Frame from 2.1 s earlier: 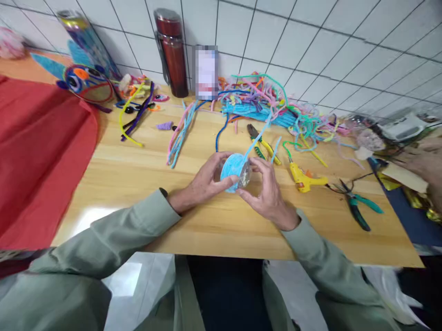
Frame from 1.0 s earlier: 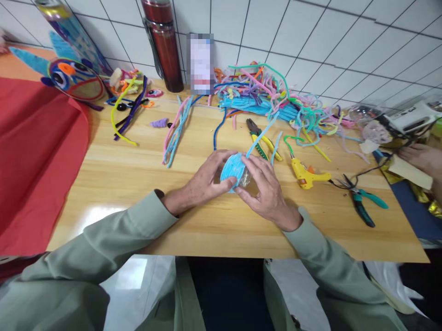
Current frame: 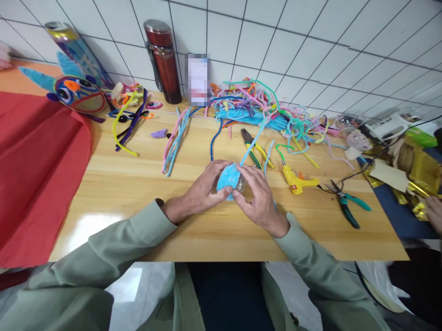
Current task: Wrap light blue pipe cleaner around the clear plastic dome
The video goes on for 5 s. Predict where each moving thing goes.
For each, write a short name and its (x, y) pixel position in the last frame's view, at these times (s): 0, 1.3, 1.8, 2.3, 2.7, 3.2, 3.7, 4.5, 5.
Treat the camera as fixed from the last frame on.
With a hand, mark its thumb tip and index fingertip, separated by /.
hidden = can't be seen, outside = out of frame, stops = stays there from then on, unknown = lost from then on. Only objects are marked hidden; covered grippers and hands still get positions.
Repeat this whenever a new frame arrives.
teal-handled needle-nose pliers: (345, 200) (346, 201) (352, 216) (308, 205) (256, 192) (272, 187) stops
left hand: (232, 190)/(234, 166) (225, 180)/(226, 165) (226, 181)/(228, 164) (227, 183)/(225, 163) (226, 185)/(229, 163) (230, 182)/(236, 160) (230, 185)/(249, 171) (233, 182)/(249, 173) (232, 183)/(246, 173)
right hand: (234, 189)/(235, 165) (353, 198)/(350, 196) (361, 205)/(361, 211) unknown

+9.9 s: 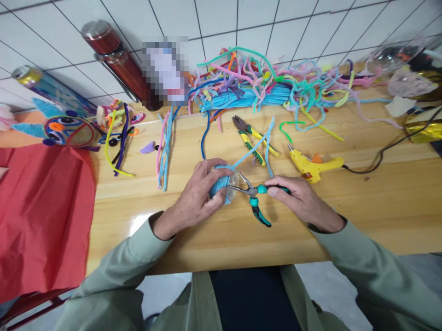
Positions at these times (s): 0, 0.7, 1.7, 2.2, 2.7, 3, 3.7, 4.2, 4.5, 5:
teal-handled needle-nose pliers: (258, 195) (259, 202) (255, 201) (255, 202) (257, 203) (257, 203) (256, 203) (256, 203) (256, 203) (315, 172)
right hand: (266, 189)/(260, 190) (268, 194)/(262, 195) (263, 195)/(258, 195) (263, 195)/(258, 197) (265, 195)/(260, 198) (264, 195)/(260, 198) (262, 196)/(259, 198) (263, 195)/(259, 199) (262, 196)/(259, 199) (329, 167)/(328, 174)

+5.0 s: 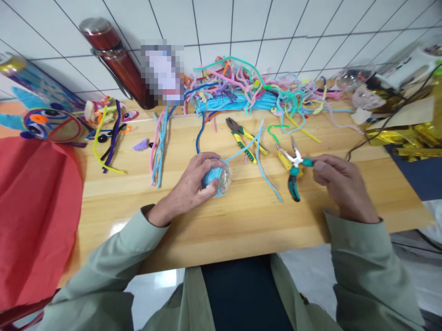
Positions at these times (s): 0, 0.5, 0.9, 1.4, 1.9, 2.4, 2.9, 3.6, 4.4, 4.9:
clear plastic dome wrapped in light blue pipe cleaner: (216, 178) (216, 178) (215, 177) (217, 180) (218, 180) (216, 178) (216, 176) (225, 179) (226, 180) (226, 183)
teal-handled needle-nose pliers: (298, 167) (330, 193) (329, 194) (350, 184) (303, 137) (312, 128) stops
left hand: (216, 179)/(225, 167) (215, 178)/(225, 167) (216, 179)/(225, 167) (217, 183)/(228, 169) (219, 183)/(229, 170) (218, 184)/(228, 170) (214, 174)/(219, 162) (227, 186)/(227, 168) (228, 189)/(225, 174) (228, 190)/(226, 175)
right hand: (309, 161)/(309, 169) (341, 189)/(342, 196) (319, 200)/(331, 187) (346, 190)/(342, 178) (300, 139)/(293, 133) (266, 154)/(262, 149) (221, 184)/(226, 166) (227, 187)/(232, 164) (232, 189)/(226, 178) (232, 190)/(225, 178)

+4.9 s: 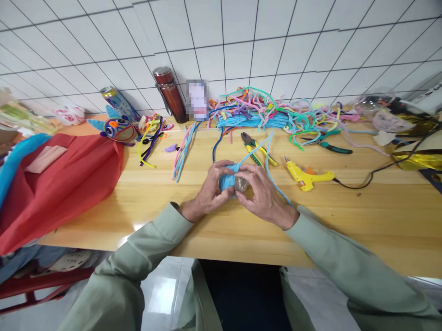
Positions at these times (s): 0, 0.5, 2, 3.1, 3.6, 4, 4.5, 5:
clear plastic dome wrapped in light blue pipe cleaner: (233, 181) (234, 181) (234, 182) (229, 182) (224, 182) stops
left hand: (233, 188)/(234, 174) (234, 188)/(235, 170) (235, 189)/(239, 172) (227, 190)/(231, 176) (223, 188)/(227, 178) (224, 193)/(229, 176) (219, 187)/(227, 176) (224, 189)/(229, 174)
right hand: (237, 190)/(232, 176) (238, 190)/(236, 170) (237, 190)/(234, 167) (231, 194)/(228, 169) stops

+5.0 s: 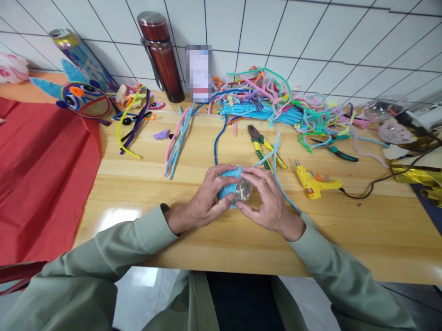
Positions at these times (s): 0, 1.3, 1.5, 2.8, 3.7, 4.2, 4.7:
left hand: (234, 197)/(242, 181) (234, 196)/(240, 187) (234, 196)/(241, 185) (235, 197)/(239, 191) (235, 198)/(242, 186) (233, 200)/(241, 184) (215, 161)/(218, 167)

